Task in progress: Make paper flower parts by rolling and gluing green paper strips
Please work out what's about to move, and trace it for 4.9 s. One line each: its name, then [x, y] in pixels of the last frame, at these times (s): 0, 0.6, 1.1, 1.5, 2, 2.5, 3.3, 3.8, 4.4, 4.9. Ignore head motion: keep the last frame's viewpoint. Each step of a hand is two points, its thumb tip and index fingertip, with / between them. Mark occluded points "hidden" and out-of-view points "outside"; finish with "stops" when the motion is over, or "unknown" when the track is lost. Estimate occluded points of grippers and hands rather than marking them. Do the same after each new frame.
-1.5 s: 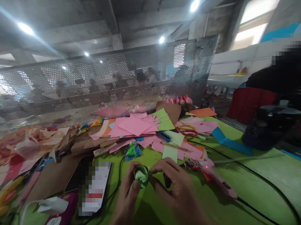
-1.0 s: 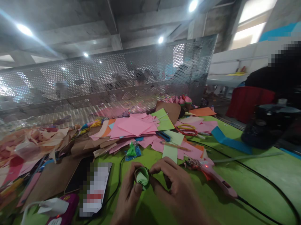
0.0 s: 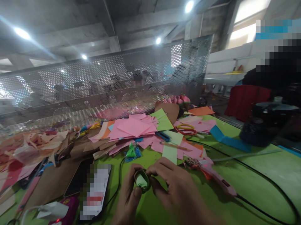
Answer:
rolled green paper flower: [142, 180] [143, 180] [141, 175] [142, 178] [144, 183] [146, 185] [146, 187] [144, 186] [143, 179] [142, 178]
left hand: [139, 185]/[143, 171] [140, 185]/[145, 173] [136, 175]/[141, 170] unknown
right hand: [155, 179]/[147, 178] [153, 173]/[151, 173] [153, 169]/[150, 171] [154, 172]/[144, 176] [155, 178]/[152, 189] [159, 183]/[154, 195] [154, 191]/[154, 196] [154, 192]/[150, 193] [153, 184]/[153, 187] [153, 180]/[154, 185]

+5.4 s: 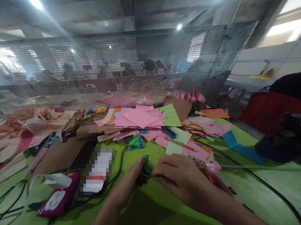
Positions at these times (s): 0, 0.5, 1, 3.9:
rolled green paper flower: [147, 166] [150, 161] [151, 160] [154, 166]
left hand: [142, 157]/[146, 176] [147, 159]/[150, 170] unknown
right hand: [155, 176]/[153, 178] [154, 170]/[154, 176] [155, 169]/[156, 177] [164, 177]/[155, 180]

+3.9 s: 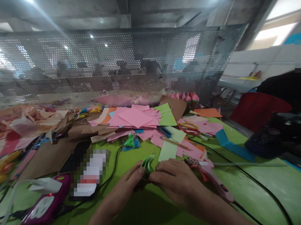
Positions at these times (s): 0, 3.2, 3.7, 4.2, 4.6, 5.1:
rolled green paper flower: [148, 166] hidden [145, 160] [153, 164] [157, 164] [153, 164]
right hand: [158, 177]/[149, 180] [158, 170]/[157, 169] [156, 172]/[149, 174] [166, 181]/[160, 181] [169, 184]/[160, 181] [171, 183]/[160, 179]

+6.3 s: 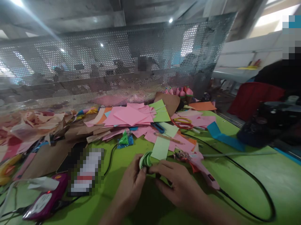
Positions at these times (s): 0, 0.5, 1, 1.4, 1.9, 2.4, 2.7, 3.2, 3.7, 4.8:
rolled green paper flower: [145, 161] [145, 161] [138, 156] [137, 157] [138, 157] [139, 157] [140, 157] [141, 158] [141, 159] [141, 161]
pink hot glue gun: [196, 162] [196, 162] [194, 160] [197, 162] [194, 153] [179, 155] [177, 157] [174, 159] [175, 161] [173, 163]
left hand: [144, 164]/[149, 159] [143, 164]/[147, 159] [138, 160]/[141, 157] [137, 161]/[141, 157] [137, 161]/[141, 156] [137, 162]/[140, 157] [137, 162]/[140, 157] [137, 164]/[140, 157] stops
right hand: [158, 179]/[148, 176] [158, 181]/[145, 171] [196, 163]/[202, 161] [204, 172]/[202, 167] [194, 167]/[188, 163] [174, 167]/[178, 169] [173, 168]/[179, 173] [170, 168]/[186, 177] [170, 170]/[182, 179] [170, 171]/[180, 182]

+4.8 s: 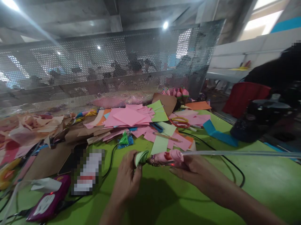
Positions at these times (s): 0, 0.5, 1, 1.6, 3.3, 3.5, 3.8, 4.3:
right hand: [169, 167]/[179, 176] [169, 167]/[160, 166] [168, 166]/[171, 173] [167, 165]/[174, 174] [169, 168]/[170, 173] [168, 168]/[167, 169] stops

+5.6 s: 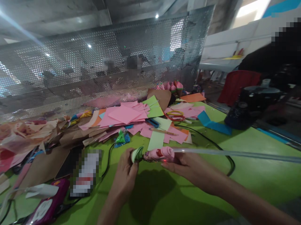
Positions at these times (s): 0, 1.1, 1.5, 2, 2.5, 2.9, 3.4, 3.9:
pink hot glue gun: [164, 155] [178, 155] [184, 155] [184, 155] [184, 155] [184, 155] [184, 155] hidden
left hand: [135, 160]/[136, 151] [134, 155]/[134, 148] [138, 157]/[140, 151] [141, 156]/[143, 148] [141, 157]/[144, 151] [142, 158]/[146, 154] [141, 159]/[145, 156] [139, 159]/[143, 158]
right hand: [162, 161]/[164, 165] [180, 152]/[188, 158] [156, 160]/[154, 165] [146, 157]/[139, 159] [146, 157]/[141, 160] [145, 157]/[141, 161] stops

